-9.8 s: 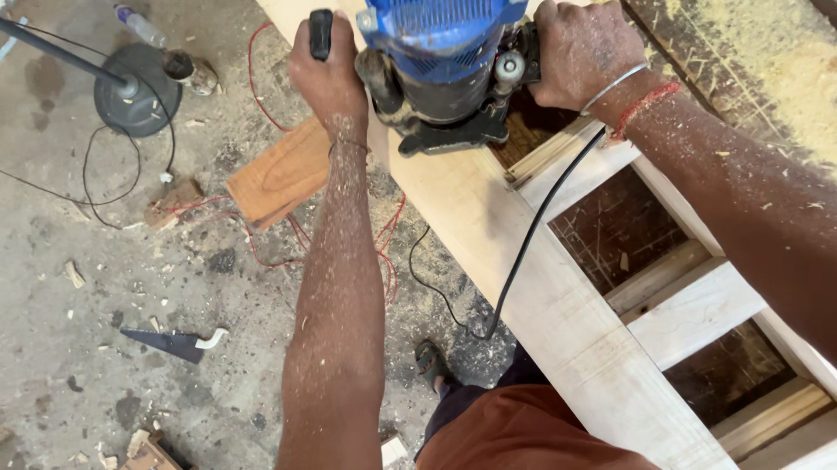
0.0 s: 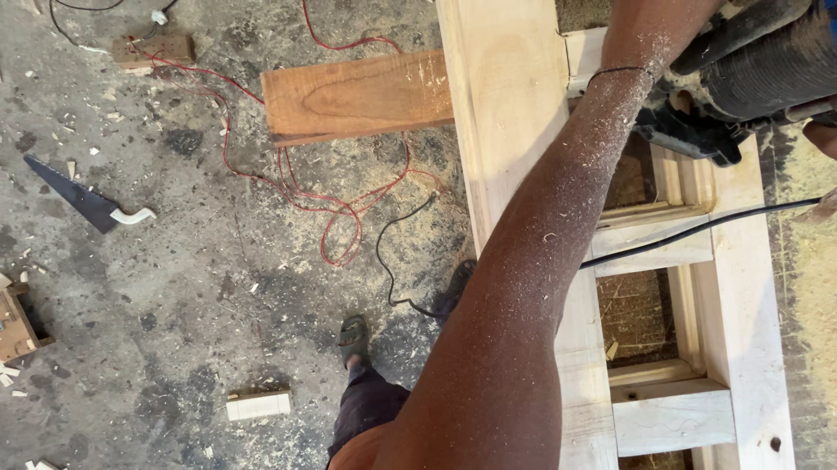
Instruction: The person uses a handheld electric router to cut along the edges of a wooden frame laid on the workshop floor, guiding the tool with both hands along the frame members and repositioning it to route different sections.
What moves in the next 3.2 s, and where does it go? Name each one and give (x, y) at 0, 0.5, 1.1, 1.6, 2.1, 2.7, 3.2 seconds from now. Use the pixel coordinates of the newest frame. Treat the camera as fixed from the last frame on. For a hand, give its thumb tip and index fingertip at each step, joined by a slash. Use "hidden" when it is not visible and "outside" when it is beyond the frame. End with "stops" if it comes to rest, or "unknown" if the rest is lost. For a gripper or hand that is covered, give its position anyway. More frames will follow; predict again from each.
right hand: (771, 118)/(763, 96) (777, 119)/(767, 92) (788, 132)/(788, 95) (798, 137)/(800, 104) (796, 148)/(800, 110) (799, 166)/(806, 120) (816, 213)/(832, 161)

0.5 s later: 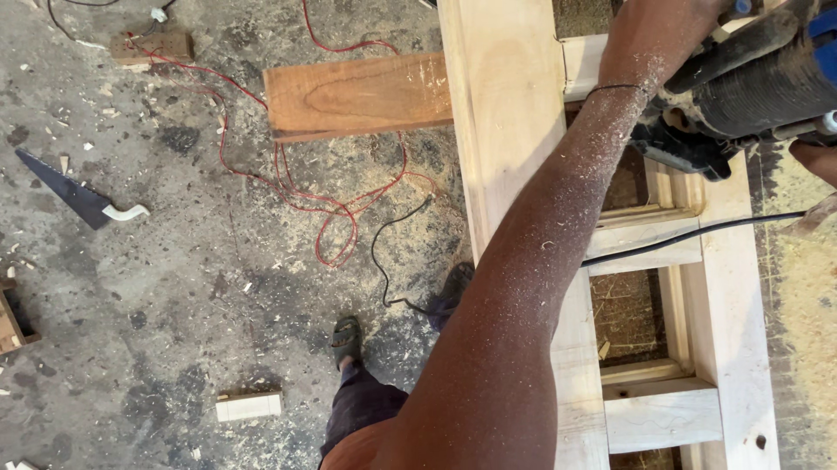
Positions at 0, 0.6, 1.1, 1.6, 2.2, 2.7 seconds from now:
right hand: (762, 132)/(753, 105) (773, 144)/(774, 108) (782, 149)/(785, 118) (780, 160)/(785, 123) (784, 177)/(790, 133) (799, 222)/(815, 173)

